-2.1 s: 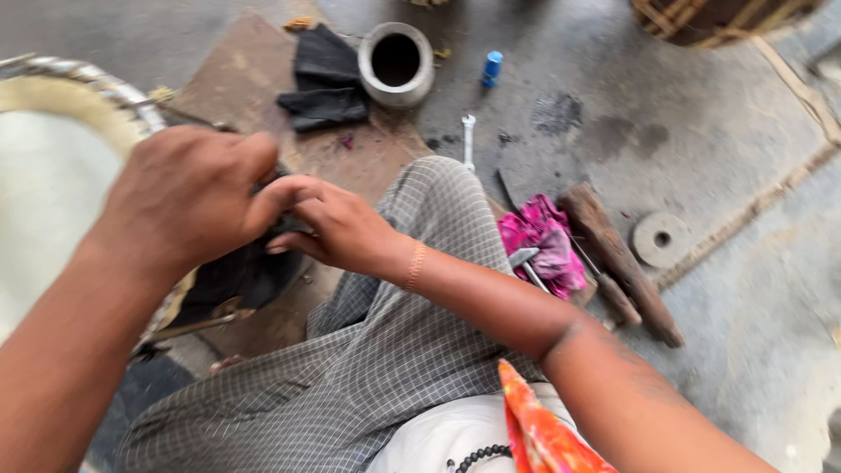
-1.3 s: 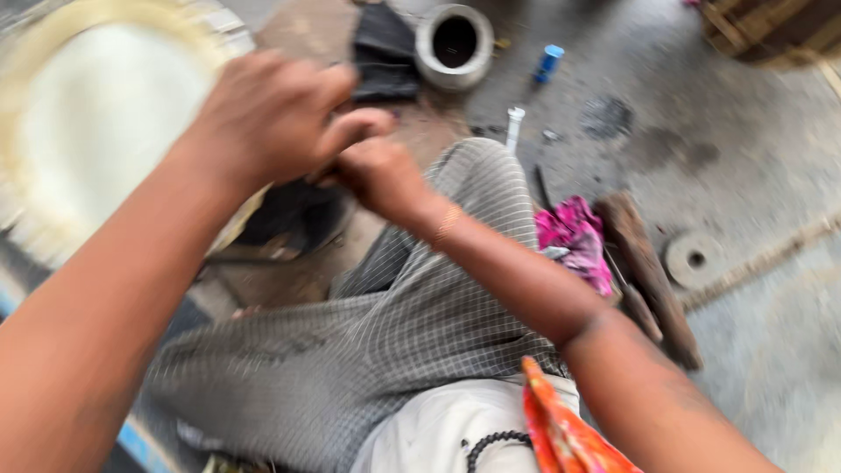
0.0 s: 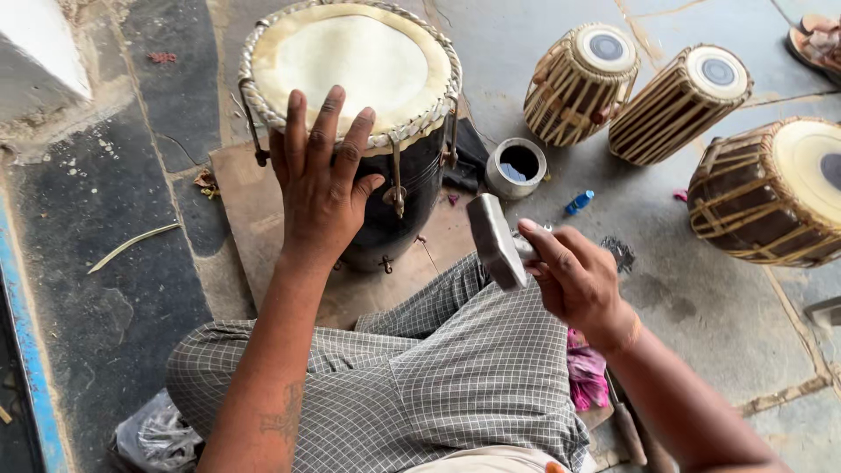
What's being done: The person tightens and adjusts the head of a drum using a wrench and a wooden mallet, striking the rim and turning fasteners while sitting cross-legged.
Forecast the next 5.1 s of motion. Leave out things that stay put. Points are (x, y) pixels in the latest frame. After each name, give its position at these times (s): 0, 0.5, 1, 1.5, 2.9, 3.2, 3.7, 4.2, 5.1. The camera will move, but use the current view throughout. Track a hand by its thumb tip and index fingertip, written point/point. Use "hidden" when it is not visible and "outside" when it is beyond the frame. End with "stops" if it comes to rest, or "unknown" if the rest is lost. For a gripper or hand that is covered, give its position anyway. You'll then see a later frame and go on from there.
black drum with cream head: (361, 118) (371, 120) (372, 124) (397, 126) (397, 159) (393, 128) (357, 143) (358, 127) (383, 143)
metal hammer: (510, 244) (481, 184) (506, 168) (470, 212) (554, 205) (550, 182) (565, 173) (534, 166) (354, 12)
left hand: (386, 178)/(375, 117) (405, 168)/(380, 109) (400, 167)/(345, 98) (405, 140)/(300, 72) (369, 192)/(287, 108) (363, 189)/(279, 102) (279, 184)/(230, 101) (246, 133)/(251, 95) (330, 50)/(328, 52)
right hand: (531, 261)/(532, 226) (515, 212)/(508, 172) (550, 191)/(532, 159) (509, 233)/(498, 194) (568, 230)/(566, 194) (564, 204)/(570, 166) (571, 219)/(577, 179) (547, 213)/(540, 179) (406, 11)/outside

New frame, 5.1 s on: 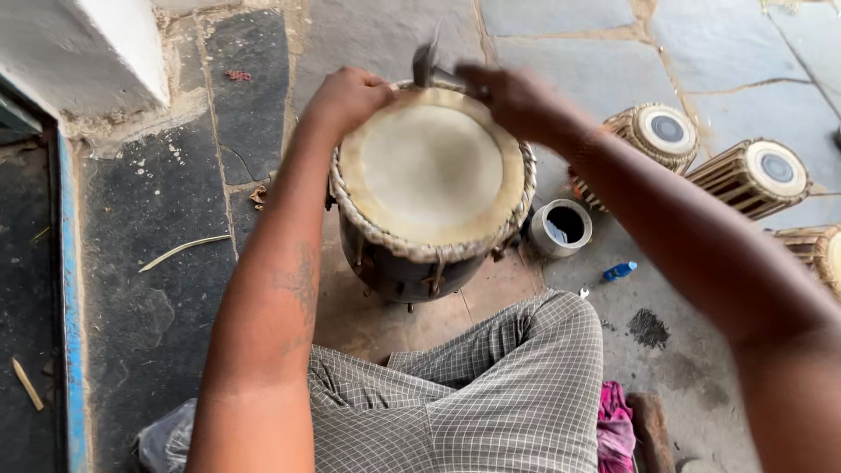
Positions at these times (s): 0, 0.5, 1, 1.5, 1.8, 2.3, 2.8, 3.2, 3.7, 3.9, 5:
black drum with cream head: (427, 184) (432, 181) (430, 184) (418, 183) (416, 181) (435, 180) (431, 169) (420, 168) (404, 174) (405, 180) (401, 174)
metal hammer: (440, 72) (446, 44) (452, 12) (526, 244) (496, 254) (444, 237) (556, 247) (599, 423) (576, 431) stops
left hand: (393, 93)/(388, 93) (392, 93)/(375, 109) (388, 94)/(379, 95) (378, 95)/(373, 95) (372, 92)/(369, 96) (391, 96)/(381, 103) (380, 87)/(371, 89) (492, 214)/(489, 179) (495, 275)/(488, 223) (495, 273)/(482, 224) (502, 272)/(487, 217)
right hand: (474, 70)/(471, 53) (477, 64)/(471, 47) (488, 45)/(479, 32) (567, 299)/(556, 255) (536, 298)/(524, 252) (499, 276)/(472, 225) (582, 311)/(561, 271) (599, 428)/(605, 426) (417, 294)/(427, 286) (433, 293)/(448, 286) (434, 287)/(447, 282)

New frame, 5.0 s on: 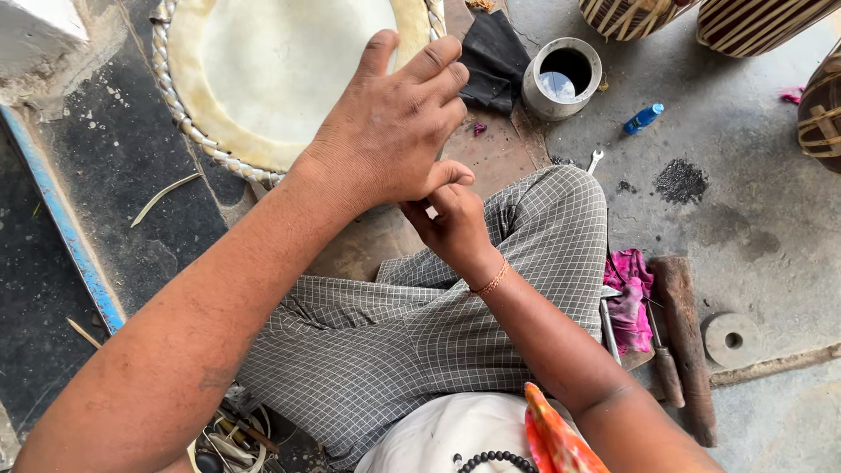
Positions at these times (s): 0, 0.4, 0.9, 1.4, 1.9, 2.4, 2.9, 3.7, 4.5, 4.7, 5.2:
black drum with cream head: (302, 72) (308, 61) (312, 66) (319, 62) (319, 56) (320, 51) (342, 59) (320, 97) (352, 102) (342, 85) (333, 76)
small silver wrench: (594, 163) (594, 163) (594, 163) (594, 163) (594, 163) (594, 163) (594, 163) (594, 163) (594, 163) (594, 163) (597, 182)
left hand: (470, 180)/(444, 105) (470, 177)/(442, 103) (468, 173)/(443, 106) (473, 171)/(463, 110) (541, 95)/(489, 43) (544, 81)/(485, 36) (539, 148)/(516, 52) (434, 151)/(399, 125) (367, 204)/(331, 183) (354, 181)/(323, 170) (310, 179)/(225, 139)
right hand: (402, 203)/(415, 195) (408, 200)/(416, 190) (410, 202)/(419, 189) (430, 193)/(433, 176) (463, 116)/(463, 108) (455, 109)/(462, 98) (414, 203)/(435, 187) (446, 214)/(445, 197) (522, 127)/(523, 115) (584, 89)/(584, 79) (584, 187)/(601, 183)

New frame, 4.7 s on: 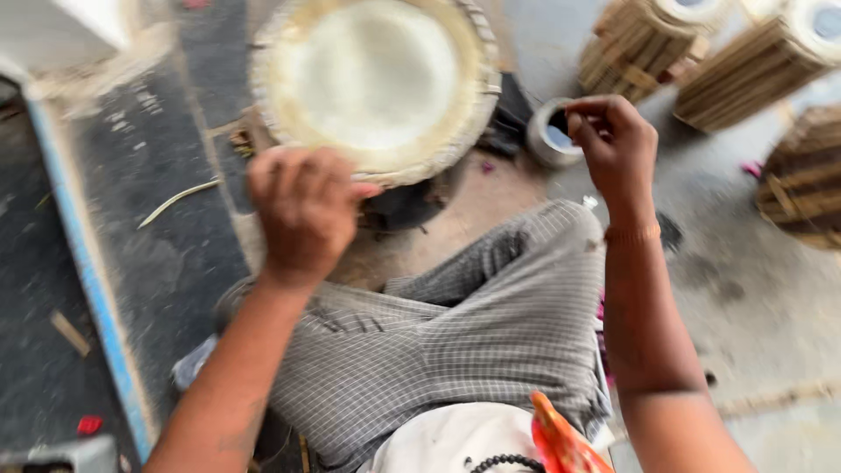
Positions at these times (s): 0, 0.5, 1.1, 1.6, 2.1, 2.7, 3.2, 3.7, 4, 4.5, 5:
black drum with cream head: (377, 89) (366, 83) (334, 84) (342, 73) (336, 78) stops
small silver wrench: (589, 204) (574, 213) (619, 193) (434, 217) (430, 202) (368, 286) (427, 232) (427, 233) (427, 234) (378, 276) (441, 228)
left hand: (376, 175)/(349, 162) (339, 167)/(264, 126) (224, 41)/outside (421, 153)/(417, 119) (362, 171)/(383, 158) (405, 188)/(381, 172) (410, 195)/(389, 180) (405, 189)/(383, 176) (412, 196)/(389, 182) (405, 186)/(381, 174) (406, 186)/(384, 175)
right hand: (572, 118)/(572, 111) (562, 217)/(578, 215) (606, 204)/(608, 201) (429, 227)/(427, 227) (446, 208)/(440, 218) (374, 261)/(372, 248) (434, 232)/(434, 251) (383, 246)/(373, 252) (434, 236)/(431, 241) (382, 250)/(372, 255) (445, 236)/(445, 255)

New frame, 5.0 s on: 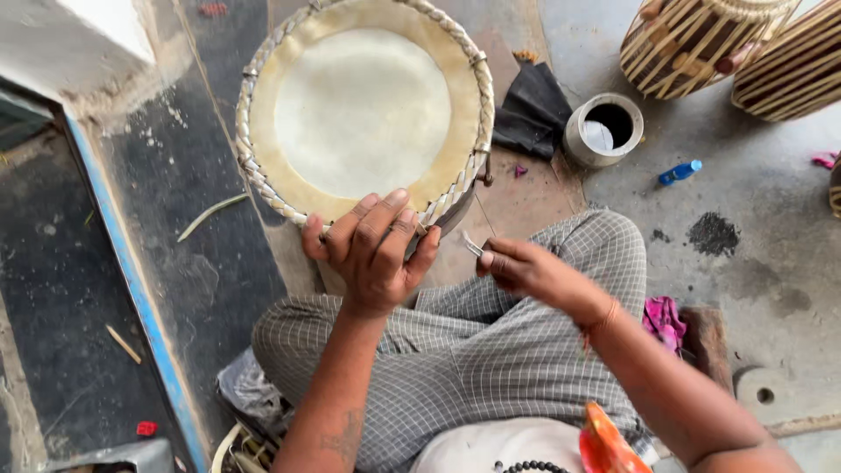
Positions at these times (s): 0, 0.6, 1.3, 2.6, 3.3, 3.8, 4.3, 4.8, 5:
small silver wrench: (478, 251) (464, 252) (442, 262) hidden (433, 356) (402, 267) (447, 267) (410, 269) (435, 274)
left hand: (443, 225)/(419, 217) (444, 234)/(419, 224) (442, 229)/(416, 221) (433, 228)/(409, 219) (326, 236)/(309, 211) (415, 242)/(396, 222) (424, 252)/(403, 235) (419, 245)/(396, 230) (418, 247)/(397, 233)
right hand: (482, 261)/(483, 278) (483, 253)/(485, 274) (442, 272)/(431, 270) (398, 271)/(385, 266) (418, 349)/(423, 361) (382, 280)/(372, 275) (454, 262)/(461, 285) (389, 287)/(377, 282) (440, 288)/(434, 297)

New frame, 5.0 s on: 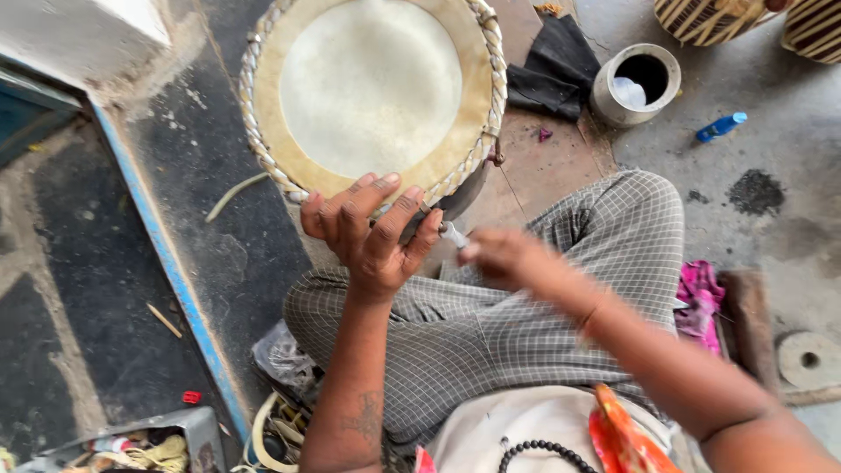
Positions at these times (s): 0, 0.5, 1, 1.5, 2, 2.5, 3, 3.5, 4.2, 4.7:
small silver wrench: (460, 240) (433, 258) (475, 231) (439, 229) (438, 240) (481, 247) (421, 272) (463, 244) (432, 253) (454, 288)
right hand: (465, 254)/(460, 264) (427, 280)/(420, 275) (492, 230)/(500, 252) (419, 251)/(410, 256) (427, 251)/(412, 254) (492, 262)/(485, 272) (409, 275)/(406, 270) (481, 246)/(483, 271) (422, 260)/(416, 262) (447, 293)/(444, 297)

